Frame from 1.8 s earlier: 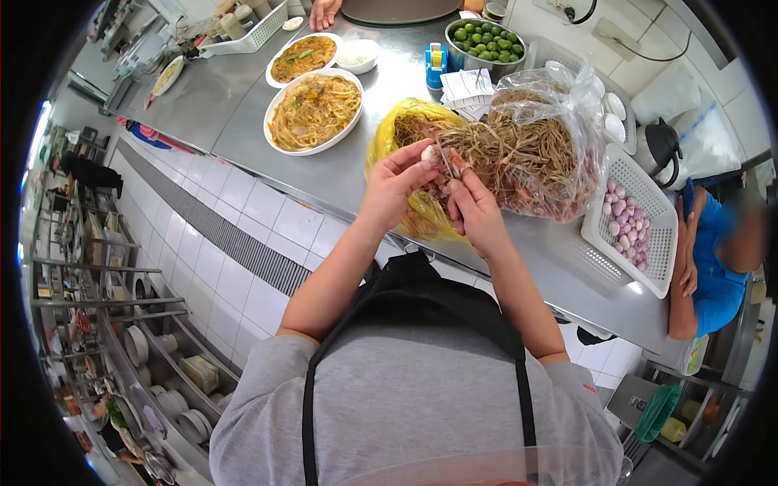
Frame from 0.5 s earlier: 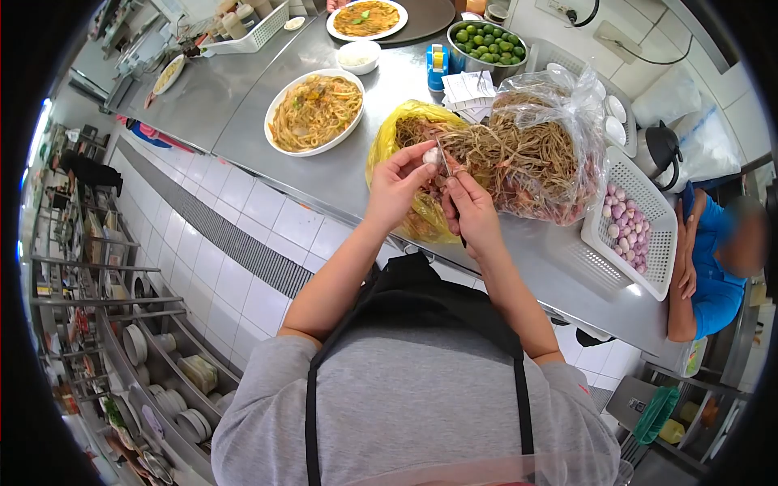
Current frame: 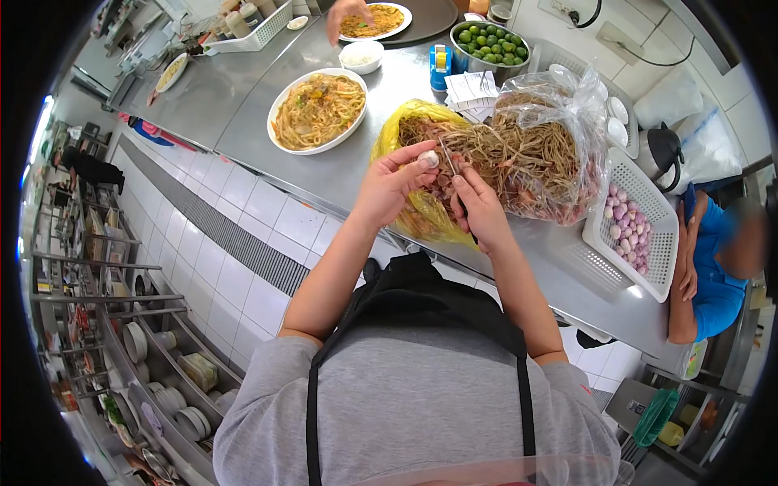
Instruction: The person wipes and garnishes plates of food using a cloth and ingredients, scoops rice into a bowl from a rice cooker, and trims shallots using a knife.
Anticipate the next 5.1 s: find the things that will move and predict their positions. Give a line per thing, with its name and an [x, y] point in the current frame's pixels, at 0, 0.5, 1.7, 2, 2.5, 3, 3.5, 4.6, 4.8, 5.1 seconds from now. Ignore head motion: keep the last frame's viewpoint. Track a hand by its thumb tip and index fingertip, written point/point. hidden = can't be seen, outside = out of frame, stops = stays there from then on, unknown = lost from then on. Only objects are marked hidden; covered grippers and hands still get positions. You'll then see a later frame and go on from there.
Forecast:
small black-handled knife: [456, 175] [457, 174] [453, 169] [455, 175] [454, 170] [439, 174] [453, 182] [447, 178] [442, 179] [440, 179]
right hand: [456, 176]/[452, 157] [456, 176]/[450, 151] [457, 177]/[455, 144] [455, 181]/[452, 148] [457, 173]/[449, 154] [444, 177]/[434, 151] [453, 180]/[448, 155] [448, 184]/[444, 151] [442, 186]/[438, 153] [441, 183]/[433, 155]

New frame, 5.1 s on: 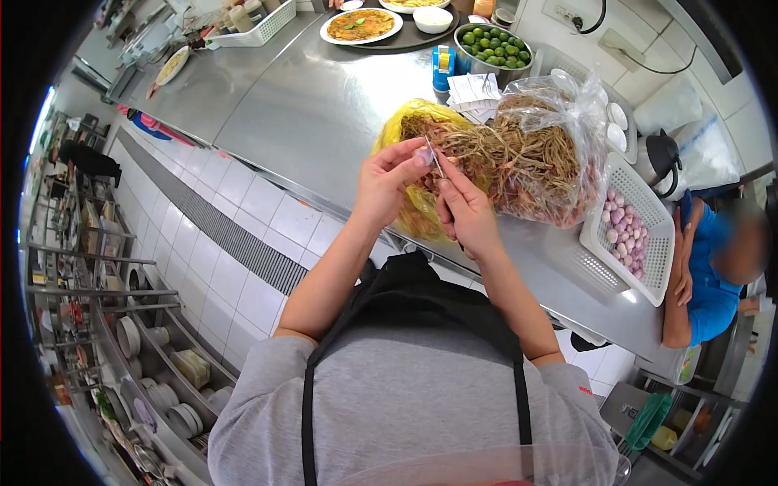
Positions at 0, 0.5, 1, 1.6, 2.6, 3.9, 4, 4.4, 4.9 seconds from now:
small black-handled knife: [442, 177] [448, 186] [451, 187] [444, 174] [465, 181] [650, 217] [657, 226] [566, 236] [549, 232]
pale purple shallot: [423, 156] [420, 153] [421, 161] [429, 154] [434, 159] [617, 234] [617, 234] hidden hidden
left hand: [419, 155]/[422, 139] [414, 154]/[419, 139] [417, 161]/[424, 140] [426, 153]/[431, 137] [425, 159]/[435, 140] [472, 147]/[488, 137] [514, 177]/[527, 172] [515, 209]/[524, 200] [491, 169]/[501, 163]
right hand: [443, 182]/[436, 154] [450, 178]/[444, 154] [443, 170]/[443, 169] [450, 182]/[444, 152] [464, 163]/[451, 150] [626, 213]/[638, 211] [636, 217]/[649, 216] [556, 228]/[570, 218] [537, 223]/[542, 214]

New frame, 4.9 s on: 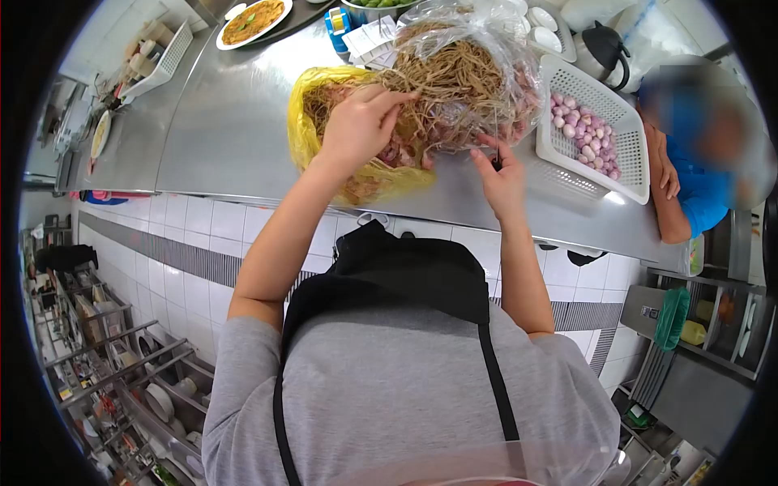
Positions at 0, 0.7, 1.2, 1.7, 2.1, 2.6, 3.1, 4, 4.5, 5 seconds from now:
small black-handled knife: [492, 156] [408, 173] [391, 162] [381, 150] [371, 146] [373, 147] [377, 151] [375, 150] [389, 142] [366, 130]
small reddish-pink shallot: [387, 107] [375, 138] [359, 137] [362, 131] [332, 117] [347, 116] stops
left hand: [400, 110]/[409, 100] [379, 143]/[380, 126] [361, 144]/[362, 118] [353, 125]/[357, 104] [319, 119]/[323, 106] [341, 121]/[340, 106] [344, 121]/[335, 105] [332, 119]/[350, 109] [331, 120]/[335, 105] [345, 119]/[340, 103]
right hand: [475, 149]/[479, 138] [406, 160]/[395, 139] [385, 141]/[368, 133] [378, 124]/[368, 126] [363, 123]/[352, 109] [369, 141]/[359, 111] [372, 130]/[353, 112] [374, 124]/[362, 127] [386, 119]/[371, 116] [367, 134]/[357, 105]

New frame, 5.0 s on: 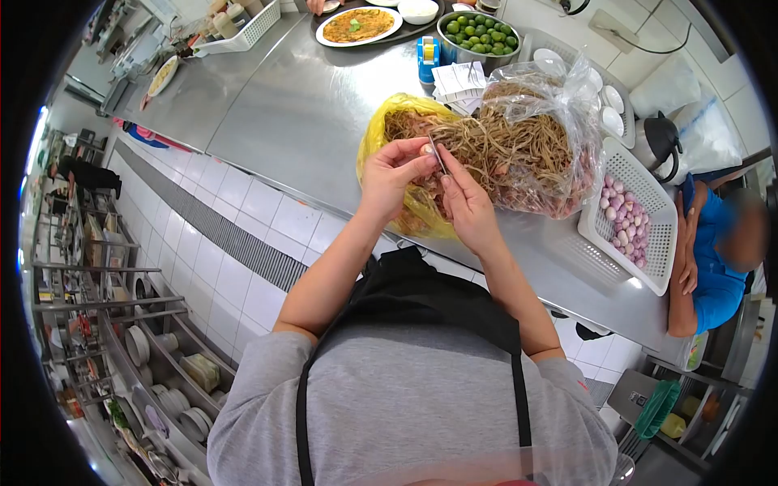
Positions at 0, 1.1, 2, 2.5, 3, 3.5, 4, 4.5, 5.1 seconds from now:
small black-handled knife: [444, 173] [458, 170] [461, 175] [448, 175] [454, 183] [452, 194] [444, 176] [449, 175] [456, 169]
left hand: [427, 156]/[425, 138] [426, 155]/[435, 139] [426, 158]/[433, 140] [433, 161]/[435, 142] [430, 159]/[434, 145] [422, 159]/[429, 144] [423, 158]/[430, 142] [425, 163]/[431, 144] [412, 150]/[421, 137]
right hand: [444, 177]/[441, 146] [459, 174]/[458, 146] [462, 172]/[459, 146] [451, 183]/[446, 152] [451, 181]/[447, 152] [451, 184]/[442, 157] [450, 185]/[444, 155] [450, 185]/[443, 155] [459, 173]/[456, 144]

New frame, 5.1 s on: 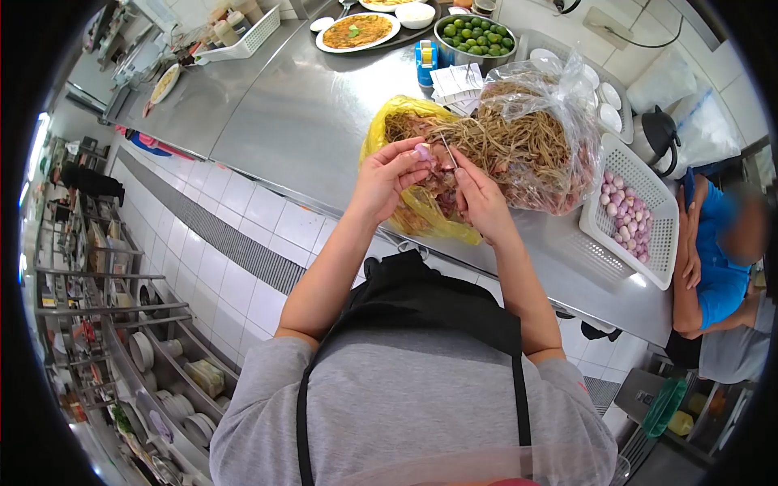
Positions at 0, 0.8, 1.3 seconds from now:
small black-handled knife: [456, 168] [457, 187] [457, 171]
left hand: [412, 150]/[420, 137] [427, 154]/[426, 140] [415, 153]/[422, 138]

